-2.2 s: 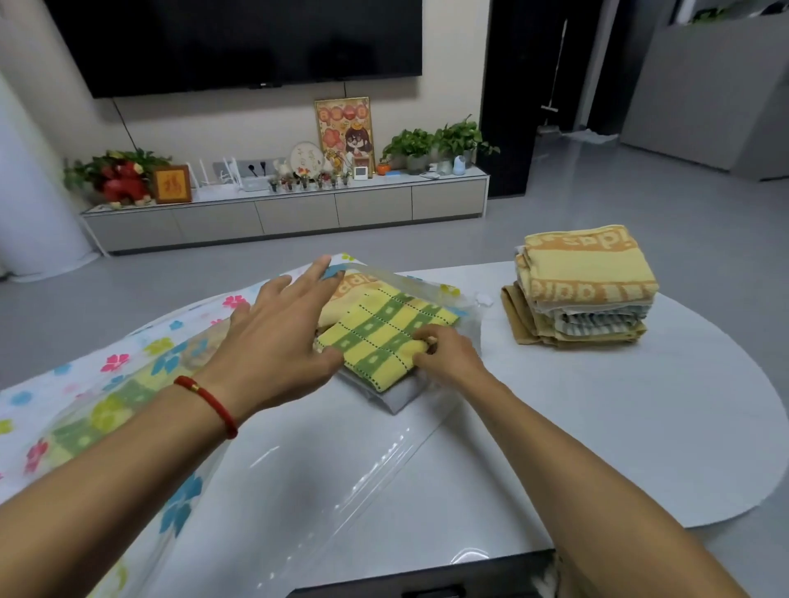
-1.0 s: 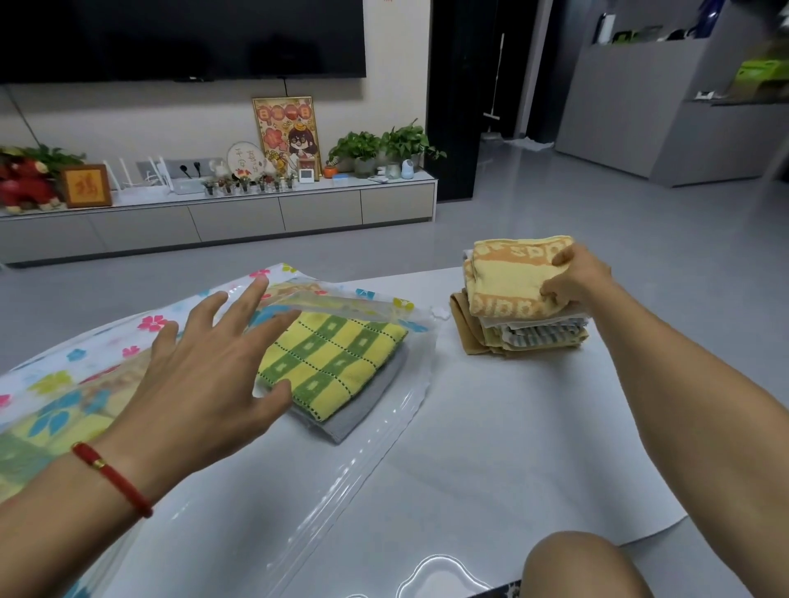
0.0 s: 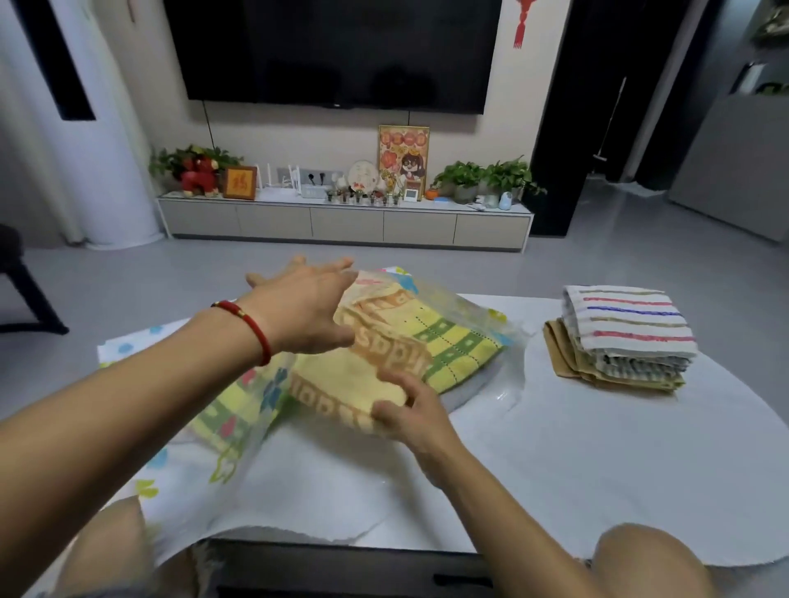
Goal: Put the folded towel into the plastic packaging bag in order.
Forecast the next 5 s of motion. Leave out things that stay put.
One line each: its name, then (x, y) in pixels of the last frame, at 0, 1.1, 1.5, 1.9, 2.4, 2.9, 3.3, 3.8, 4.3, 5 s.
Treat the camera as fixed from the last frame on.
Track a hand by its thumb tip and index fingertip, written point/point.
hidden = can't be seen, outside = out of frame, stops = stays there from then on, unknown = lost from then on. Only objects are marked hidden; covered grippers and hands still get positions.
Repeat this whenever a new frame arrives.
clear plastic bag with flower print: (308, 370) (305, 376) (313, 382) (301, 392) (371, 355) (368, 355) (293, 381) (297, 381) (305, 385) (304, 382)
yellow towel with orange lettered bands: (355, 376) (369, 411) stops
white towel with red, blue and brown stripes: (629, 321) (629, 321) (629, 321) (629, 321) (619, 315) (623, 322) (579, 426) (289, 407) (240, 454) (229, 440)
left hand: (355, 332)/(357, 267) (312, 343)/(330, 283) (322, 350)/(339, 289) (397, 368)/(415, 314) (445, 354)/(452, 313) (429, 349)/(437, 314) (350, 377)/(348, 356) (296, 358)/(300, 309) (299, 374)/(308, 318) (295, 362)/(307, 303)
right hand: (376, 408)/(374, 374) (238, 386)/(227, 383) (245, 439)/(231, 422) (453, 420)/(436, 411) (647, 318)/(655, 307) (633, 308)/(646, 290) (604, 402)/(588, 370) (286, 420)/(292, 399) (265, 464)/(270, 443) (233, 481)/(239, 439)

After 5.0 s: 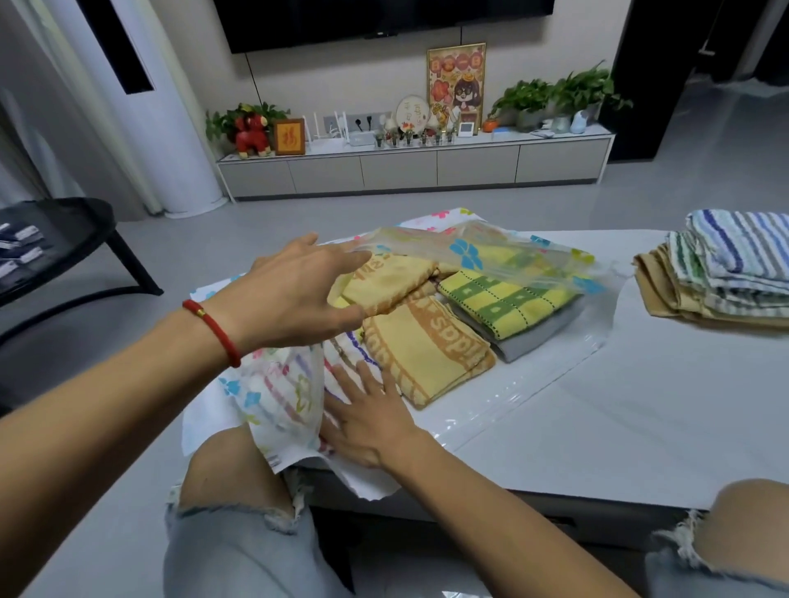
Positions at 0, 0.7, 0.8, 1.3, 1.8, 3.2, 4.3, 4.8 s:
clear plastic bag with flower print: (376, 327) (398, 333) (401, 326) (454, 298) (432, 306) (388, 334) (450, 298) (386, 334)
white towel with red, blue and brown stripes: (308, 385) (353, 410) stops
blue striped towel: (743, 249) (743, 249) (743, 249) (752, 247) (767, 292) (433, 343) stops
green striped towel: (709, 286) (709, 286) (709, 286) (709, 286) (709, 286) (709, 286) (740, 271) (692, 365)
left hand: (367, 306)/(373, 245) (493, 318)/(503, 273) (501, 314)/(507, 274) (525, 298)/(516, 267) (489, 307)/(481, 276) (471, 291)/(484, 237) (500, 286)/(502, 258) (402, 345)/(405, 300)
right hand: (317, 421)/(317, 383) (697, 307)/(683, 299) (758, 283)/(746, 275) outside outside/(770, 249) (540, 354)/(529, 351) (756, 267)/(788, 236) (713, 332)/(678, 311)

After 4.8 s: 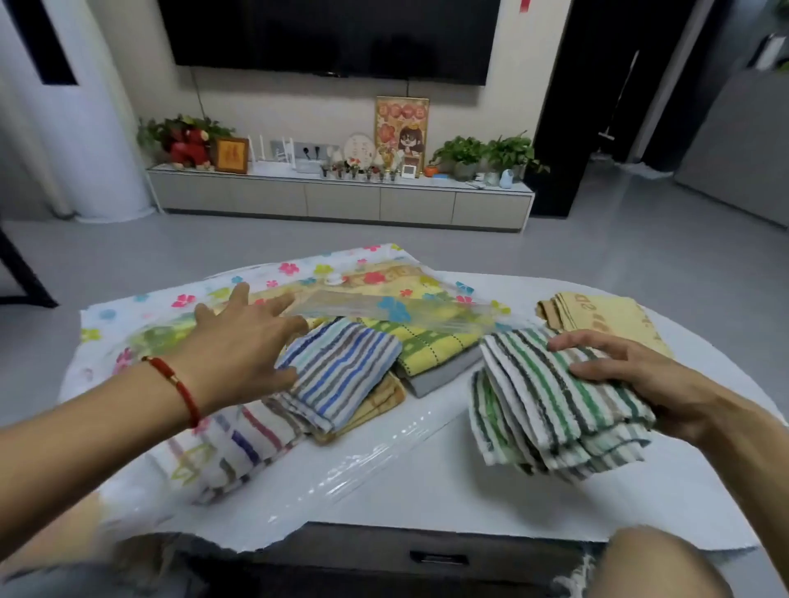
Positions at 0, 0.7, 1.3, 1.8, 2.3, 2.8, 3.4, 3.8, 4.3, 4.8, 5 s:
clear plastic bag with flower print: (284, 364) (284, 356) (281, 361) (283, 354) (273, 362) (356, 340) (344, 342) (293, 357) (282, 341) (300, 350) (310, 343)
blue striped towel: (339, 370) (339, 370) (320, 368) (333, 352) (360, 361) stops
green striped towel: (557, 401) (236, 389) (227, 418) stops
pale yellow towel with orange logo: (610, 321) (610, 321) (610, 321) (610, 321) (610, 321) (602, 322) (606, 348) (535, 410) (381, 313) (391, 316) (391, 316)
left hand: (298, 376)/(309, 330) (238, 330)/(247, 281) (246, 333)/(267, 280) (254, 331)/(274, 281) (389, 334)/(402, 302) (434, 322)/(443, 293) (402, 327)/(400, 304) (372, 299)/(385, 259) (356, 266)/(370, 224) (391, 301)/(404, 267) (411, 310)/(424, 281)
right hand: (571, 372)/(549, 352) (211, 418)/(224, 393) (336, 359)/(348, 332) (363, 340)/(380, 344) (470, 393)/(468, 382) (624, 329)/(626, 318) (629, 352)/(623, 320) (559, 393)/(540, 367) (374, 324)/(385, 314) (514, 366)/(507, 374) (600, 363)/(594, 362)

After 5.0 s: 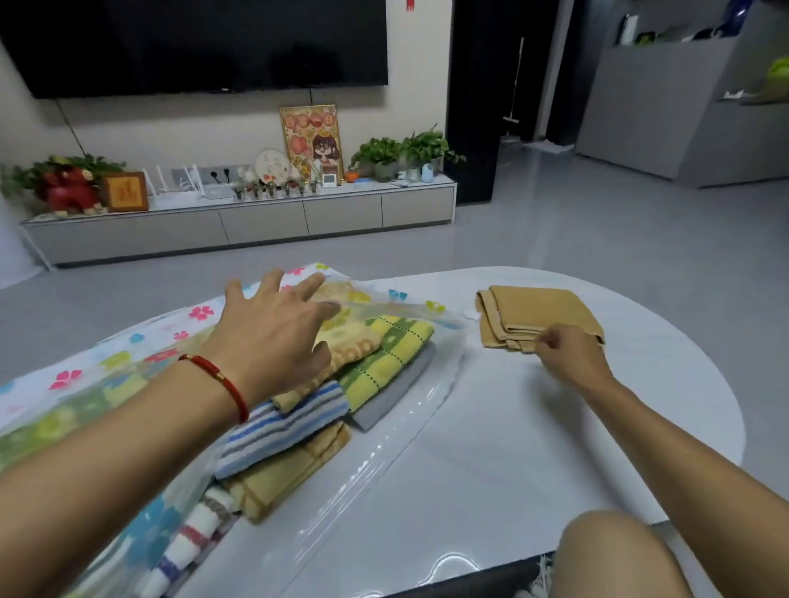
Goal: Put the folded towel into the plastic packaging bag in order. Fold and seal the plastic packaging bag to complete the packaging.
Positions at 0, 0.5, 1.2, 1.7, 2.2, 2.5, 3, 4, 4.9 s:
clear plastic bag with flower print: (210, 413) (276, 370) (174, 447) (142, 449) (140, 444) (151, 417) (141, 421) (172, 422) (229, 406)
tan towel: (538, 316) (529, 315) (524, 434) (231, 417) (202, 393) stops
small white sealing clip: (471, 314) (471, 314) (471, 314) (471, 314) (471, 314) (471, 314) (471, 314) (471, 314) (506, 384)
left hand: (329, 344)/(340, 306) (343, 332)/(340, 299) (248, 405)/(259, 361) (179, 383)/(199, 306) (225, 415)/(251, 318) (232, 420)/(247, 326) (208, 427)/(229, 333) (265, 500)/(268, 417) (309, 541)/(335, 505)
right hand: (543, 347)/(538, 347) (555, 323)/(572, 309) (557, 419)/(531, 381) (254, 437)/(246, 382) (286, 442)/(319, 355) (274, 414)/(312, 342) (263, 430)/(285, 370) (350, 475)/(345, 438) (508, 365)/(514, 367)

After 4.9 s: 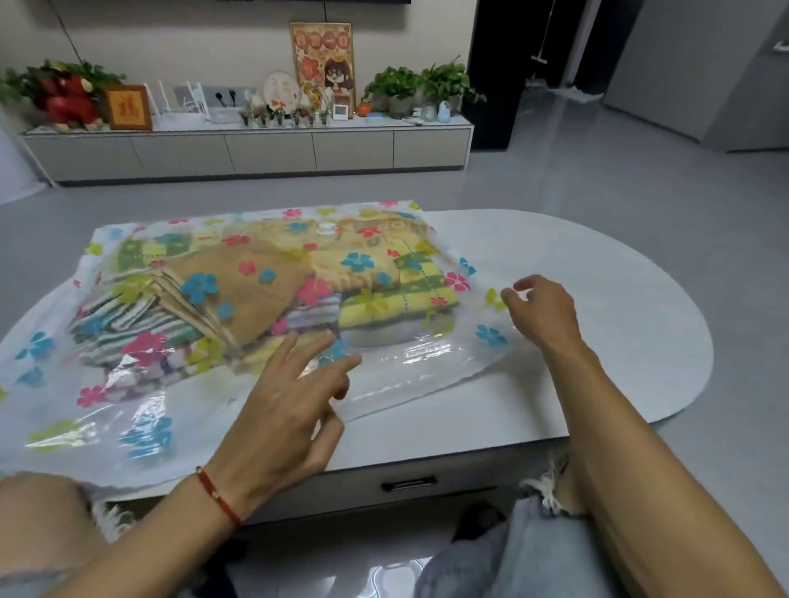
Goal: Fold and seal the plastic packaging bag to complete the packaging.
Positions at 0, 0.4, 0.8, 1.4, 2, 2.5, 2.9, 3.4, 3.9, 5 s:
clear plastic bag with flower print: (253, 308) (278, 304) (301, 302) (307, 303) (303, 309) (281, 309) (276, 312) (273, 311) (278, 309) (261, 317)
small white sealing clip: (504, 311) (522, 337) (532, 340) hidden hidden hidden hidden hidden hidden hidden
left hand: (330, 405)/(351, 382) (461, 386)/(440, 333) (529, 346)/(518, 335) (496, 356)/(492, 351) (464, 360)/(460, 356) (438, 366)/(435, 360) (358, 387)/(356, 386) (339, 392)/(332, 391) (228, 420)/(231, 407) (81, 469)/(73, 468)
right hand: (510, 290)/(515, 294) (504, 334)/(507, 337) (518, 339)/(515, 347) (519, 332)/(515, 349) (527, 339)/(531, 361) (464, 377)/(452, 358) (496, 389)/(464, 366) (387, 403)/(369, 381) (403, 405)/(386, 387) (141, 459)/(121, 432)

